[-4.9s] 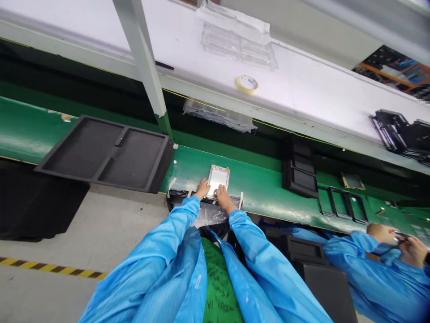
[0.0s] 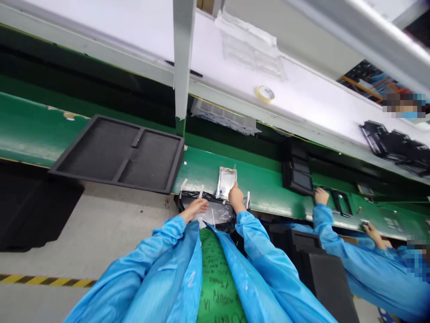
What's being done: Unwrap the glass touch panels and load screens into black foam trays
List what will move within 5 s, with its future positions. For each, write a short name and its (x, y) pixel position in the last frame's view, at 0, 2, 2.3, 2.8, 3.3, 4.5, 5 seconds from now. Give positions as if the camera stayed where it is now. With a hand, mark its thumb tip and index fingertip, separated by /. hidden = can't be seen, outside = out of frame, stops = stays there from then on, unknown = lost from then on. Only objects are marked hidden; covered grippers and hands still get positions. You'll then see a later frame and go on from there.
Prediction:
glass touch panel: (226, 182) (235, 221) (235, 225) (225, 221) (198, 227) hidden (265, 201)
clear plastic sleeve: (226, 182) (240, 216) (254, 203) (251, 221) (221, 232) hidden hidden
left hand: (208, 199)/(207, 200) (233, 231)/(236, 215) (227, 244)/(234, 222) (218, 230)/(222, 220) (200, 235)/(200, 223) unknown
right hand: (233, 192)/(235, 184) (224, 232)/(223, 232) (272, 200)/(272, 200) (255, 207)/(250, 206) (223, 242)/(222, 233) unknown

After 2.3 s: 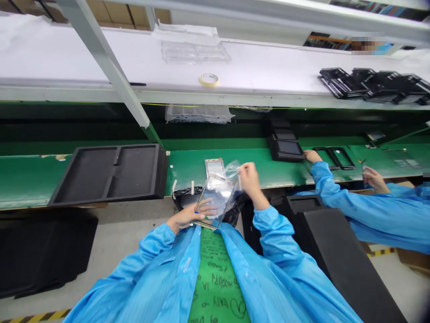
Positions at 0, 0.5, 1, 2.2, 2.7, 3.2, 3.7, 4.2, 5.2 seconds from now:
glass touch panel: (214, 202) (204, 202) (183, 215) hidden (231, 173) (249, 81) (247, 85) stops
glass touch panel: (215, 169) (215, 169) (215, 169) (215, 169) (215, 169) (215, 169) (215, 169) (215, 171) (207, 182)
clear plastic sleeve: (227, 178) (228, 194) (205, 213) hidden hidden hidden hidden hidden hidden
clear plastic sleeve: hidden hidden (217, 173) (217, 173) (217, 173) (217, 173) (217, 173) (215, 171) (208, 182)
left hand: (205, 218)/(212, 200) (197, 209)/(202, 201) (182, 219)/(185, 210) unknown
right hand: (242, 170)/(243, 170) (226, 180)/(226, 182) (208, 220)/(208, 214) unknown

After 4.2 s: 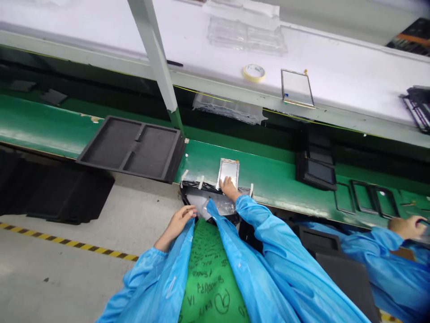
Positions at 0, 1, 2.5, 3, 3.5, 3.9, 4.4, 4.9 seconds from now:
glass touch panel: (228, 173) (217, 186) (175, 195) (197, 200) (217, 205) (302, 119) (306, 86) (299, 88)
clear plastic sleeve: (228, 173) (218, 185) hidden hidden hidden hidden hidden hidden
left hand: (194, 211)/(196, 208) (209, 186)/(220, 190) (179, 201)/(179, 199) unknown
right hand: (226, 189)/(221, 180) (210, 208)/(211, 209) unknown

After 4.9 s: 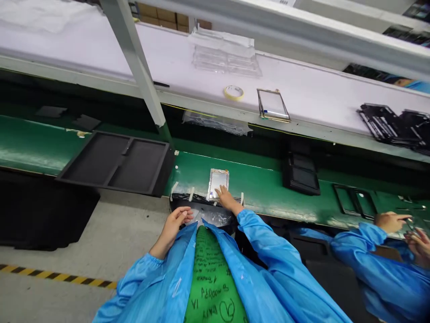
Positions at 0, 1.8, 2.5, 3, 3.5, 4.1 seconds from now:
glass touch panel: (218, 184) (219, 183) (219, 183) (215, 184) (216, 197) (205, 221)
clear plastic sleeve: (218, 184) (219, 183) (219, 183) (215, 184) (216, 197) (267, 185)
left hand: (189, 211)/(190, 209) (214, 191)/(214, 190) (215, 194)/(214, 192) (209, 188)/(210, 189) (206, 192)/(216, 196) (194, 237)/(202, 221)
right hand: (222, 198)/(216, 190) (224, 196)/(227, 197) (226, 197)/(226, 199) (218, 194)/(220, 192) (207, 219)/(209, 214) (279, 191)/(280, 191)

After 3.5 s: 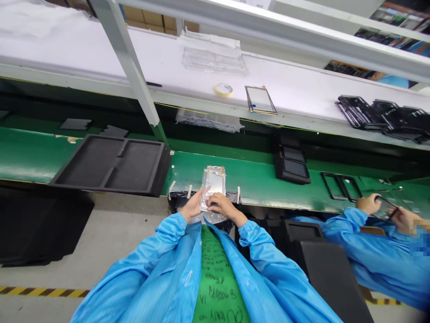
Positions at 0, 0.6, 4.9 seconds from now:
glass touch panel: (214, 190) (204, 213) (250, 90)
clear plastic sleeve: (214, 190) (261, 174) hidden
left hand: (204, 185)/(214, 189) (196, 227)/(202, 213) (148, 178)/(156, 181)
right hand: (207, 211)/(208, 207) (272, 178)/(273, 178) (179, 144)/(177, 140)

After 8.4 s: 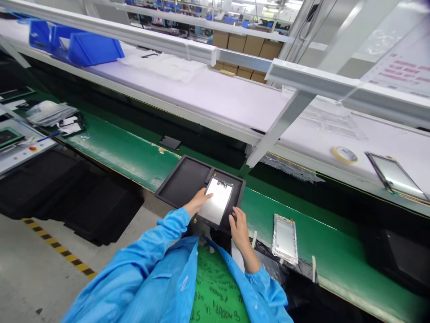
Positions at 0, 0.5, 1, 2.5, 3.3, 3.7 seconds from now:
silver-backed LCD screen: (217, 198) (221, 195) hidden hidden (206, 190) hidden
silver-backed LCD screen: (170, 142) (170, 142) (170, 142) (155, 133) (179, 204) (223, 201)
left hand: (216, 193)/(212, 192) (222, 185)/(219, 179) (169, 204)/(172, 195) (106, 179)/(115, 181) (175, 199)/(179, 205) (212, 189)/(213, 188)

